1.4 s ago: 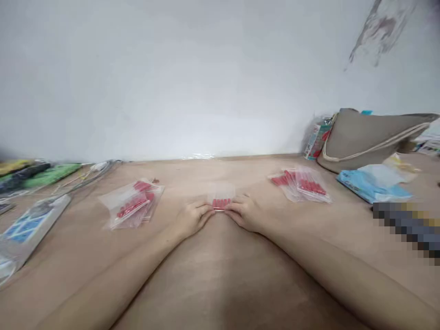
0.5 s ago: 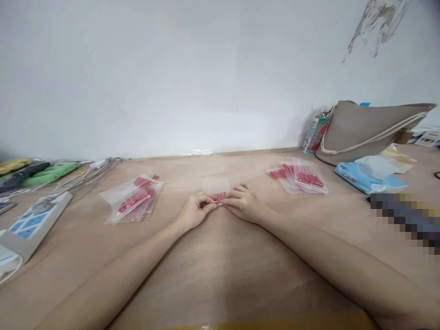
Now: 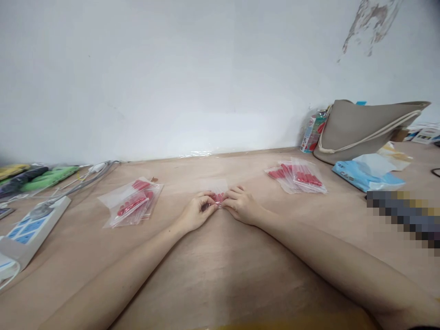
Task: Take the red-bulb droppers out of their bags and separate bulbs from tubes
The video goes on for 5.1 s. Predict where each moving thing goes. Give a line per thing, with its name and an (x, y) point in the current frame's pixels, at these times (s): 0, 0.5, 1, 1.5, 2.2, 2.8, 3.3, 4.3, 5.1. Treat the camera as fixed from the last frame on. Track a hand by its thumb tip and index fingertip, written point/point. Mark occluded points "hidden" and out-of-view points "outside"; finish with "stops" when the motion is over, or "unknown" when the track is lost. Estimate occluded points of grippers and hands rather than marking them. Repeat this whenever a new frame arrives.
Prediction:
clear zip bag: (218, 192) (215, 197) (221, 199) (220, 202) (213, 203) (218, 201) (211, 197) (216, 199) (216, 204)
bunch of red-bulb droppers: hidden hidden hidden hidden hidden (234, 195) (251, 179) (243, 189) (244, 186)
bunch of red-bulb droppers: hidden hidden hidden hidden hidden hidden (215, 199) (222, 202) (230, 201)
left hand: (217, 206)/(218, 208) (208, 198)/(209, 201) (215, 206)/(216, 195) (214, 210)/(213, 196) (211, 210)/(215, 196) (209, 208)/(210, 196) (204, 206)/(204, 193) (207, 206)/(212, 197) (207, 211)/(212, 198)
right hand: (224, 204)/(224, 208) (218, 209)/(215, 209) (233, 198)/(232, 201) (233, 195)/(228, 196) unknown

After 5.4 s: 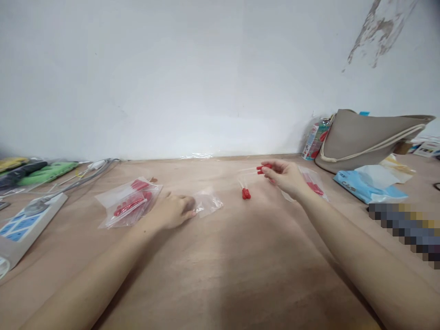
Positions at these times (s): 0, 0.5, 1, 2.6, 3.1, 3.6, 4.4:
clear zip bag: (205, 204) (201, 197) (200, 198) (171, 191) (170, 197) stops
clear zip bag: (315, 187) (315, 187) (315, 187) (315, 187) (315, 187) (305, 184) (226, 225)
bunch of red-bulb droppers: (258, 171) (255, 187) (254, 192) (256, 192) stops
left hand: (197, 212)/(197, 202) (197, 206)/(201, 196) (197, 207)/(199, 193) (185, 197)/(181, 189) (157, 200)/(155, 189) (191, 206)/(192, 196) (223, 238)/(228, 208)
right hand: (260, 171)/(258, 167) (258, 193)/(249, 190) (252, 198)/(248, 191) (249, 194)/(247, 194) (275, 182)/(275, 179) (303, 175)/(303, 177) (228, 204)/(231, 204)

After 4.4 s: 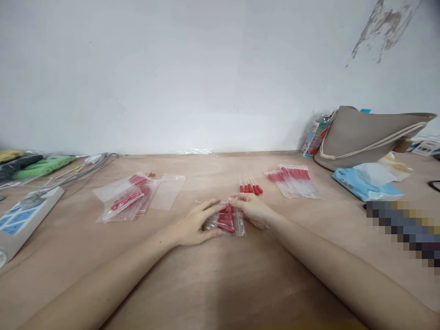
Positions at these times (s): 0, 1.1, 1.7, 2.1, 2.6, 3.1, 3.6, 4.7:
clear zip bag: (223, 220) (217, 228) (214, 229) (209, 230) (209, 230) (208, 231) (218, 217) (218, 214)
left hand: (220, 233)/(226, 204) (222, 220)/(228, 219) (220, 216)/(233, 212) (219, 216)/(228, 217) (219, 215)/(229, 214) (220, 219)/(220, 220) (215, 230)/(221, 203) (208, 220)/(214, 204)
right hand: (226, 200)/(229, 200) (221, 228)/(230, 214) (219, 223)/(233, 205) (222, 222)/(231, 207) (222, 222)/(231, 205) (225, 218)/(231, 202) (231, 210)/(225, 208) (225, 207)/(226, 205)

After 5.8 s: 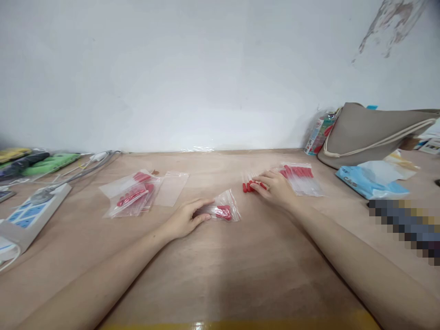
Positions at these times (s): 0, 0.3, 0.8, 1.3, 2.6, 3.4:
bunch of red-bulb droppers: (221, 212) (223, 213) (224, 209) (228, 208) (274, 160) (256, 184)
left hand: (211, 215)/(216, 201) (212, 216)/(217, 201) (213, 212)/(217, 199) (212, 222)/(219, 200) stops
right hand: (254, 185)/(252, 184) (237, 205)/(233, 204) (231, 219)/(226, 212) (233, 218)/(231, 209) (276, 163)/(272, 158) (254, 191)/(252, 182)

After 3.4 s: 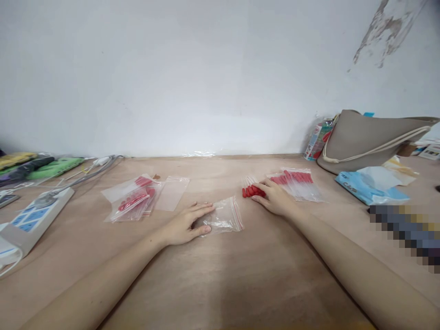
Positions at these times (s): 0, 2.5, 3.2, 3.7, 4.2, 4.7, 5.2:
clear zip bag: (222, 216) (177, 186) (172, 188) stops
clear zip bag: (303, 185) (318, 167) (216, 217) (217, 219) (215, 221) stops
left hand: (210, 229)/(217, 208) (189, 189)/(183, 176) (207, 207)/(206, 205) (222, 208)/(233, 207) (231, 210)/(231, 212) (227, 211)/(228, 213) (222, 205)/(228, 210)
right hand: (254, 196)/(252, 187) (307, 162)/(308, 163) (235, 206)/(237, 209) (233, 219)/(239, 208) (232, 217)/(236, 208) (229, 214)/(227, 209) (230, 215)/(233, 207)

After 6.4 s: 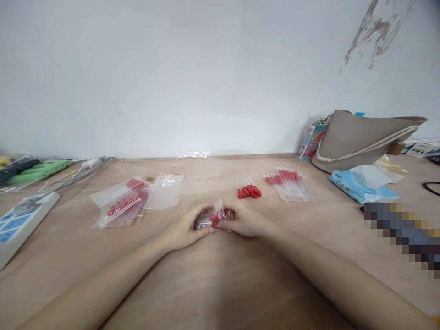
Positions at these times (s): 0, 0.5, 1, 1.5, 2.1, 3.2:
bunch of red-bulb droppers: (219, 216) (228, 213) (236, 206) (241, 174) (230, 188) (230, 190)
red-bulb dropper: hidden hidden (216, 224) (215, 227) (215, 227) (256, 173)
right hand: (221, 225)/(218, 220) (227, 215)/(229, 211) (236, 202)/(238, 199) (242, 176)/(239, 174) (231, 196)/(229, 194) (262, 168)/(262, 169)

